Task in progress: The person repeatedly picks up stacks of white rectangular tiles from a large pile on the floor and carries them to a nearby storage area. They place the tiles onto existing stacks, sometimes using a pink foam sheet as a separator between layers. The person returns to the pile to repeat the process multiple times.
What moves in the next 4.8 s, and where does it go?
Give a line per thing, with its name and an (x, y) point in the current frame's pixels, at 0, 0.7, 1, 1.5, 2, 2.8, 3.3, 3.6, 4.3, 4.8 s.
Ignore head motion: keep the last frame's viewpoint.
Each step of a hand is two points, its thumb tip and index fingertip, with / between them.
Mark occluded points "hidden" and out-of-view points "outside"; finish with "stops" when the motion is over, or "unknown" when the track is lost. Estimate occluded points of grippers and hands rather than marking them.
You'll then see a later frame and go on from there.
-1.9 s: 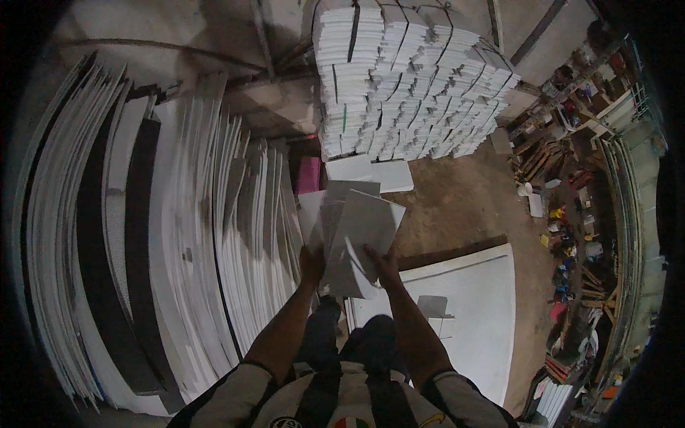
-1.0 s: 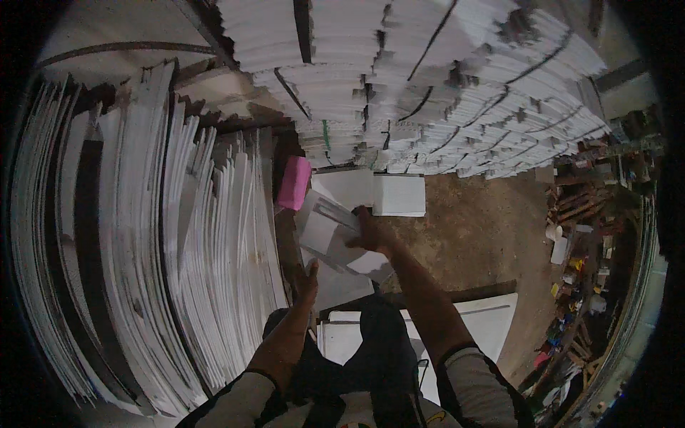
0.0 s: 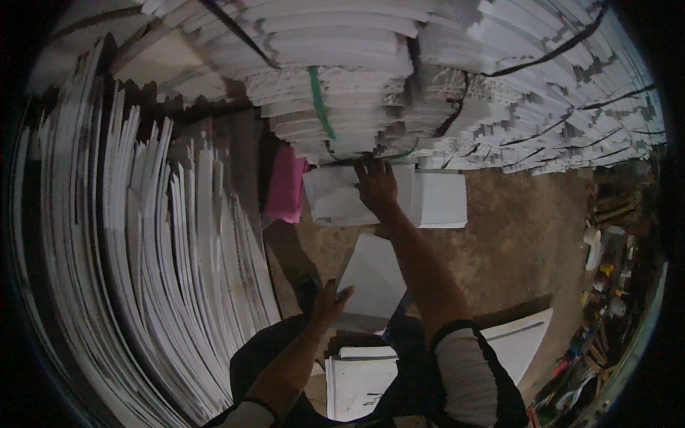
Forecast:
bunch of long white tiles: (348, 194) (366, 191) (366, 191) (366, 191) (366, 191) (366, 191) (348, 191) (349, 199) (365, 186) (359, 192)
thin bunch of white tiles: (372, 279) (451, 248) (446, 212) (421, 198) (423, 193) (437, 198) stops
left hand: (352, 288)/(339, 281) (411, 247)/(400, 238) (412, 228)/(399, 217) (394, 219)/(387, 213) (396, 208)/(403, 206) (366, 227)/(365, 219) (308, 207)/(300, 193) (307, 202)/(296, 180) (316, 181)/(316, 171) (309, 187)/(309, 172)
right hand: (354, 183)/(359, 160) (478, 224)/(481, 222) (477, 205)/(483, 202) (445, 191)/(460, 179) (448, 188)/(459, 186) (435, 187)/(438, 174) (400, 179)/(400, 170) (405, 180)/(398, 176) (358, 224)/(360, 218) (337, 213)/(331, 192)

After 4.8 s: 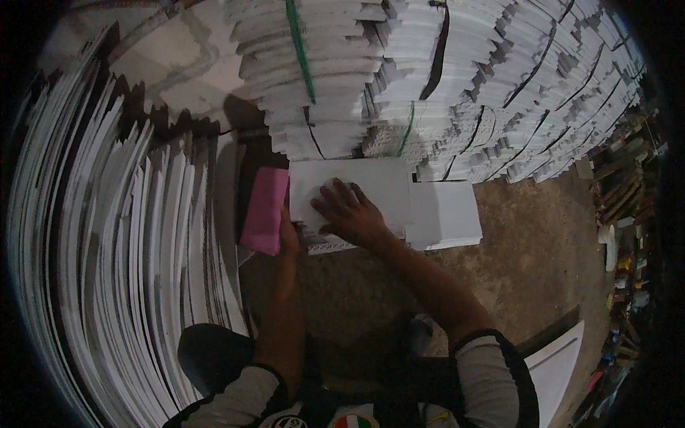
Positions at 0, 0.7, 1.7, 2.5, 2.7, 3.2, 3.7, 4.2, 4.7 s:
bunch of long white tiles: (349, 193) (341, 188) (368, 194) (368, 194) (368, 194) (368, 194) hidden hidden hidden
left hand: (291, 206)/(292, 194) (279, 209)/(282, 195) (279, 188)/(268, 178) (600, 242)/(566, 226) unknown
right hand: (324, 232)/(315, 202) (387, 179)/(398, 173) (403, 171)/(407, 175) (552, 281)/(564, 249) (633, 298)/(619, 300) unknown

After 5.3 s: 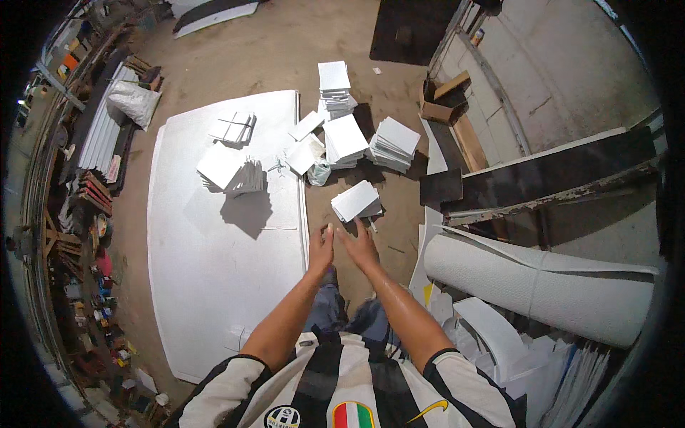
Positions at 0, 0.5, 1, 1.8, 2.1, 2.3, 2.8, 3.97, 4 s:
stack of white rectangular tiles: (345, 137) (345, 137) (345, 137) (345, 137) (338, 146) (339, 149) (340, 153) (343, 141) (344, 140)
left hand: (330, 229)/(326, 226) (343, 171)/(339, 173) (341, 135)/(336, 139) (334, 143)/(322, 156) (329, 147)/(317, 160) (328, 148)/(319, 160) (322, 155)/(325, 168) (335, 144)/(326, 151) (336, 143)/(327, 149)
right hand: (338, 231)/(358, 218) (355, 171)/(370, 166) (347, 136)/(362, 135) (347, 142)/(362, 132) (343, 151)/(356, 148) (345, 149)/(358, 149) (348, 144)/(354, 148) (351, 138)/(358, 132) (352, 136)/(359, 130)

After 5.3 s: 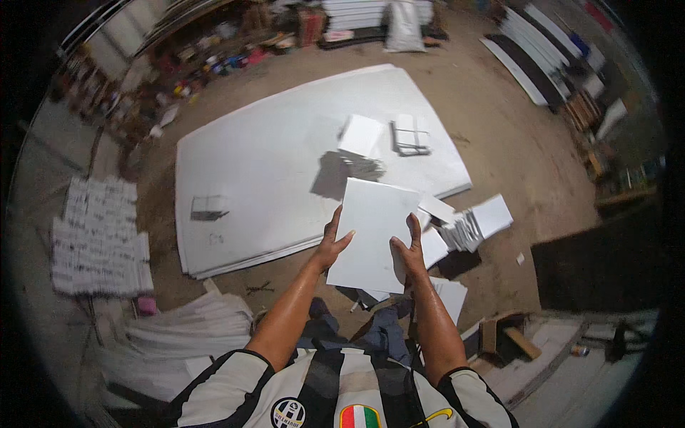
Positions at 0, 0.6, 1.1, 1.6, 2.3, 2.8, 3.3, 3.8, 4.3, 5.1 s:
stack of white rectangular tiles: (374, 235) (202, 253) (157, 253) (133, 241) (110, 246) (100, 239) (113, 235) (128, 239) (137, 245) (136, 246)
left hand: (354, 235)/(339, 205) (196, 262)/(181, 249) (156, 264)/(148, 262) (134, 254)/(124, 253) (110, 254)/(107, 254) (98, 245)/(99, 244) (108, 239)/(112, 239) (126, 241)/(128, 243) (135, 249)/(136, 250) (139, 249)/(133, 250)
right hand: (393, 241)/(411, 214) (224, 243)/(221, 212) (168, 240)/(164, 216) (141, 228)/(140, 212) (115, 237)/(118, 223) (106, 232)/(111, 220) (121, 232)/(127, 223) (132, 237)/(138, 228) (138, 243)/(145, 235) (141, 235)/(149, 239)

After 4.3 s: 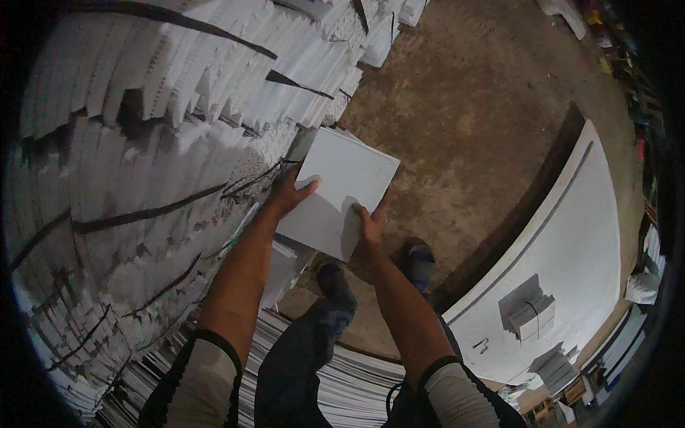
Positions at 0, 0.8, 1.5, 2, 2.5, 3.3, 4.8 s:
stack of white rectangular tiles: (338, 194) (332, 185) (326, 187) (325, 189) (325, 190) (325, 190) hidden
left hand: (317, 185)/(307, 163) (332, 196)/(299, 169) (351, 216)/(324, 178) unknown
right hand: (354, 205)/(387, 185) (381, 182)/(374, 181) (372, 153)/(367, 153) (387, 173)/(373, 171) (410, 220)/(425, 199) outside/(552, 409) outside

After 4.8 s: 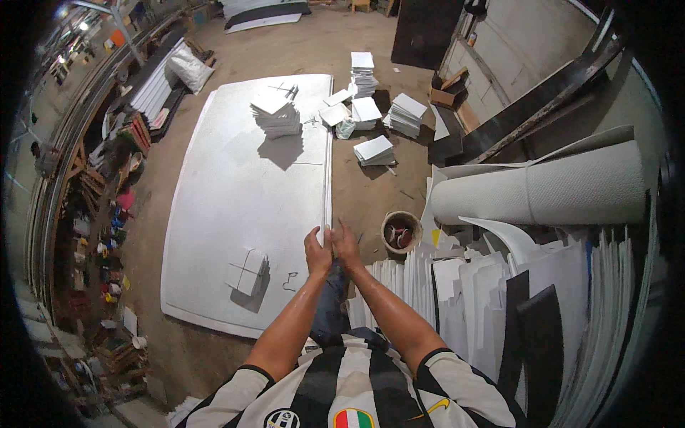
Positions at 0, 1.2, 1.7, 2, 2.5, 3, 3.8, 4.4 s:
left hand: (328, 232)/(316, 228) (359, 117)/(352, 122) (371, 95)/(366, 99) (368, 86)/(364, 92) (362, 91)/(356, 95) (357, 112)/(348, 120) (354, 116)/(349, 124) (354, 118)/(349, 124)
right hand: (331, 233)/(340, 219) (363, 114)/(369, 114) (376, 91)/(380, 94) (373, 87)/(379, 89) (371, 88)/(377, 94) (368, 114)/(378, 117) (364, 118)/(369, 124) (364, 123)/(371, 126)

